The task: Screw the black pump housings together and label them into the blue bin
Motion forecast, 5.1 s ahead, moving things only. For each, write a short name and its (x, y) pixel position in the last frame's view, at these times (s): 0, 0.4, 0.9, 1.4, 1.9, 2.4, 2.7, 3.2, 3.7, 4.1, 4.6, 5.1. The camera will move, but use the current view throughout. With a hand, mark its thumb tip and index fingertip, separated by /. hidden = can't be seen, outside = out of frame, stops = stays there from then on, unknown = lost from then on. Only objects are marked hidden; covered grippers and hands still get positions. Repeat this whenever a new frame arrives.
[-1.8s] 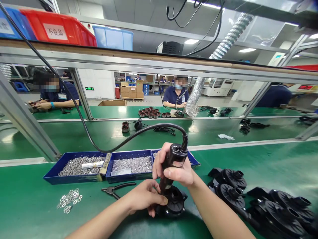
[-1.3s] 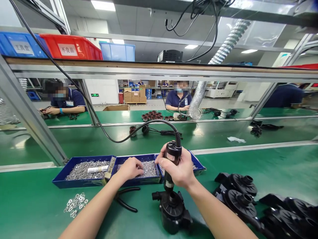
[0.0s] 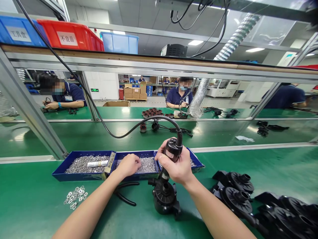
left hand: (138, 165)/(140, 168) (146, 186)/(145, 186) (158, 195)/(153, 193) (155, 192)/(153, 190) (165, 200)/(155, 195) (170, 199)/(157, 190) (171, 199)/(158, 192) (172, 200)/(159, 191) (172, 200)/(161, 192) (172, 201)/(159, 191) stops
right hand: (157, 154)/(163, 153) (160, 152)/(167, 152) (160, 152)/(165, 153) (159, 152)/(165, 154) (159, 152)/(165, 154) (166, 151)/(170, 148) (167, 153)/(171, 149) (158, 161)/(159, 152) (179, 154)/(157, 147) (177, 155)/(160, 152) (178, 155)/(161, 152) (176, 153)/(160, 149)

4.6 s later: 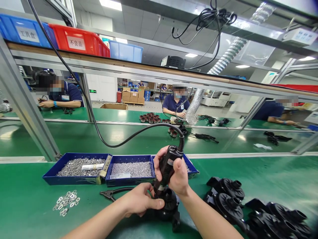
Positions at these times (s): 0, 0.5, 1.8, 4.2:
right hand: (177, 160)/(160, 156) (175, 157)/(159, 153) (175, 159)/(159, 157) (170, 165)/(155, 159)

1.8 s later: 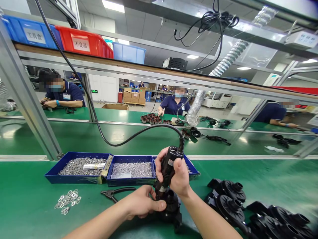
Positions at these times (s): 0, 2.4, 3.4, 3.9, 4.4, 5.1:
right hand: (177, 159)/(161, 157) (172, 166)/(157, 159) (178, 164)/(161, 160) (178, 164)/(162, 161) (178, 164)/(158, 157) (157, 172)/(160, 164)

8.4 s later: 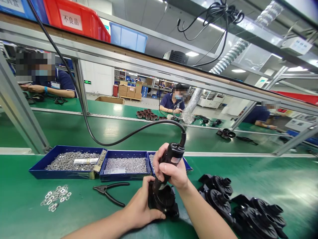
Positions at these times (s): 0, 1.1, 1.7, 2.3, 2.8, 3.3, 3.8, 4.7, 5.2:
black electric screwdriver: (168, 166) (192, 157) (157, 146) (152, 148) (167, 149) (175, 166) (170, 169) (175, 171) (170, 174)
black pump housing: (163, 200) (163, 201) (174, 220) (164, 202) (161, 200) stops
left hand: (165, 218)/(156, 184) (164, 225)/(153, 197) outside/(171, 204) (169, 202)/(156, 195) (161, 218)/(157, 188) (162, 218)/(160, 189) (163, 217)/(160, 187) (165, 219)/(159, 188) unknown
right hand: (159, 167)/(160, 158) (173, 143)/(175, 142) (148, 147)/(151, 145) (147, 149)/(148, 146) (155, 142)/(160, 139) (170, 165)/(169, 155) (166, 176)/(163, 163) (176, 187)/(172, 170) (173, 190)/(166, 172)

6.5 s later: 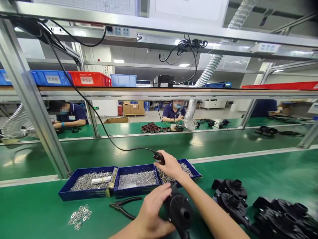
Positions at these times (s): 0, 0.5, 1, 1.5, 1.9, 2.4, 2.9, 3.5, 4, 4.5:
black electric screwdriver: (164, 161) (169, 156) (160, 159) (172, 166) stops
small label sheet: (128, 186) (128, 186) (131, 185) (136, 171) (143, 163) (141, 166) (141, 164) (141, 164) (144, 160) (143, 163)
right hand: (156, 162)/(157, 156) (160, 156)/(164, 155) (156, 167)/(156, 161) (147, 168)/(146, 161) (150, 161)/(150, 156) (147, 166)/(147, 167) (148, 162)/(147, 162) (148, 164)/(144, 164) (148, 163)/(146, 156) (149, 162)/(146, 162)

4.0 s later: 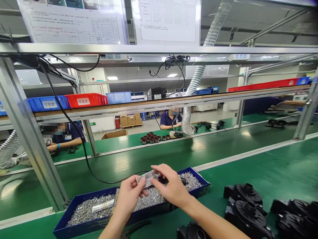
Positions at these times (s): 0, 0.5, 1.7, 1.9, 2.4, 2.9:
black pump housing: (192, 233) (192, 233) outside outside stops
small label sheet: (148, 178) (147, 182) (188, 216) (195, 222) stops
right hand: (152, 180)/(149, 172) (153, 179)/(150, 180) outside/(204, 207) outside/(210, 234) outside outside

